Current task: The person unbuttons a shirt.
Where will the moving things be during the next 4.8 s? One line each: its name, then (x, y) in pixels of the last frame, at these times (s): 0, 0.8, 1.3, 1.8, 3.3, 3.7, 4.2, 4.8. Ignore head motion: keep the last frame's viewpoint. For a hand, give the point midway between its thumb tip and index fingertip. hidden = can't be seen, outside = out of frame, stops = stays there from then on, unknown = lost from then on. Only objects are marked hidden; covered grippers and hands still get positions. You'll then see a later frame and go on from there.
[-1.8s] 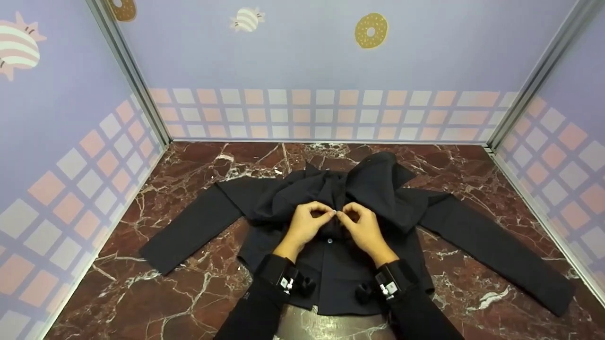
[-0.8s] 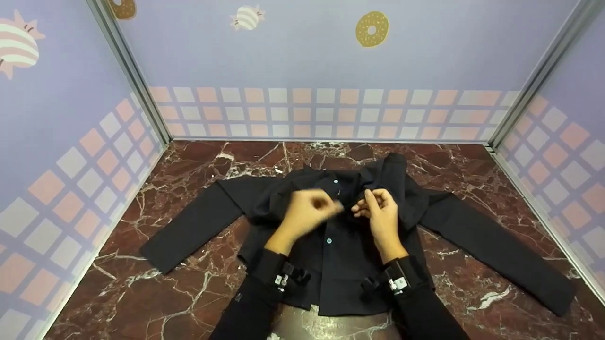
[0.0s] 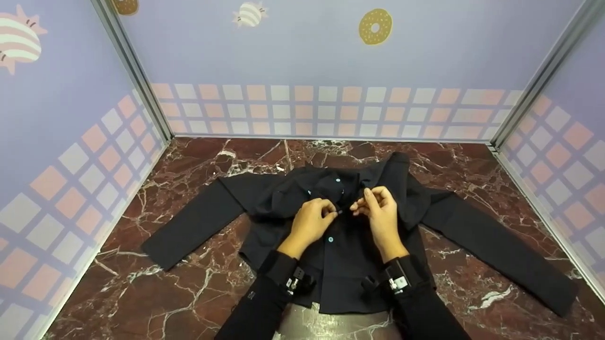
right hand: (363, 188) (334, 208) (333, 212) stops

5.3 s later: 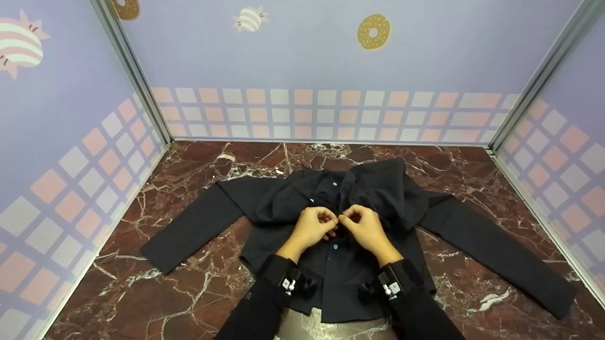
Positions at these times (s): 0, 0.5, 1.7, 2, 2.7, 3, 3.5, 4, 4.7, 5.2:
left hand: (335, 217) (315, 199) (335, 217) (332, 205) (334, 213) stops
right hand: (338, 213) (358, 197) (360, 191) (346, 198) (335, 217) stops

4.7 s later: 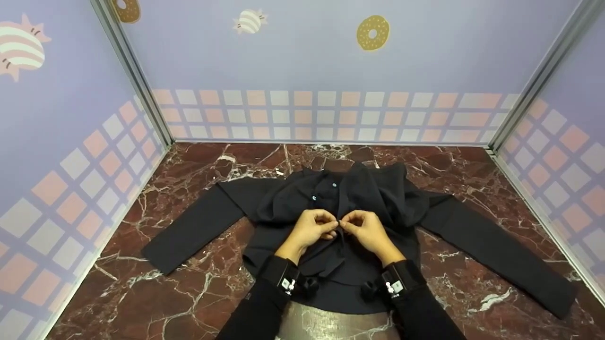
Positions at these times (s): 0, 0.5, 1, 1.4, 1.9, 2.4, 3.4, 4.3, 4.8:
left hand: (335, 220) (335, 215) (334, 219) (335, 219) (334, 218) (329, 218) (325, 228) (330, 268) (329, 240)
right hand: (337, 219) (338, 218) (337, 219) (335, 219) (341, 214) (354, 206) (348, 225) (338, 266) (340, 243)

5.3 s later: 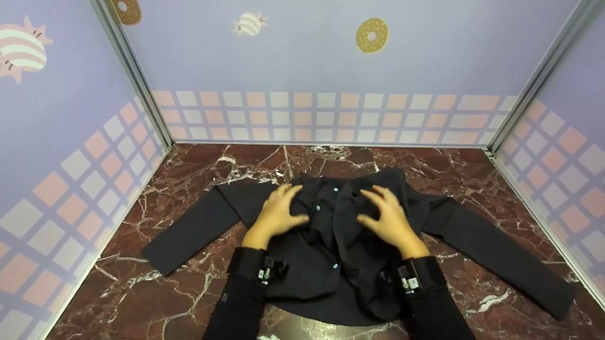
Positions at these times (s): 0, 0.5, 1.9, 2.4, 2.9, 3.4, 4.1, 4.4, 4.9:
left hand: (302, 197) (305, 211) (317, 216) (320, 214) (322, 230) (312, 198) (306, 184) (310, 202) (298, 184)
right hand: (357, 201) (351, 222) (337, 252) (337, 256) (407, 177) (379, 197) (359, 196) (369, 186) (367, 192)

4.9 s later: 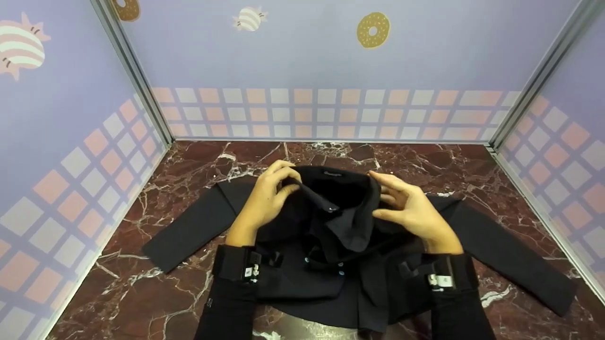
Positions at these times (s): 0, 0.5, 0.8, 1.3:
left hand: (299, 181) (301, 195) (301, 175) unknown
right hand: (368, 189) (372, 182) (380, 176) unknown

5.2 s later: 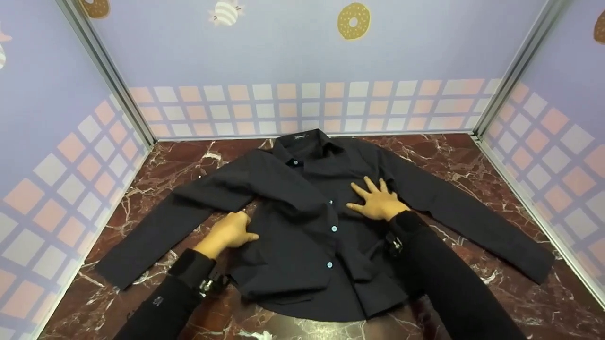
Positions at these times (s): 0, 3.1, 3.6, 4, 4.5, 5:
left hand: (250, 230) (288, 242) unknown
right hand: (345, 190) (298, 169) (302, 150) (336, 154) (332, 155) (335, 113)

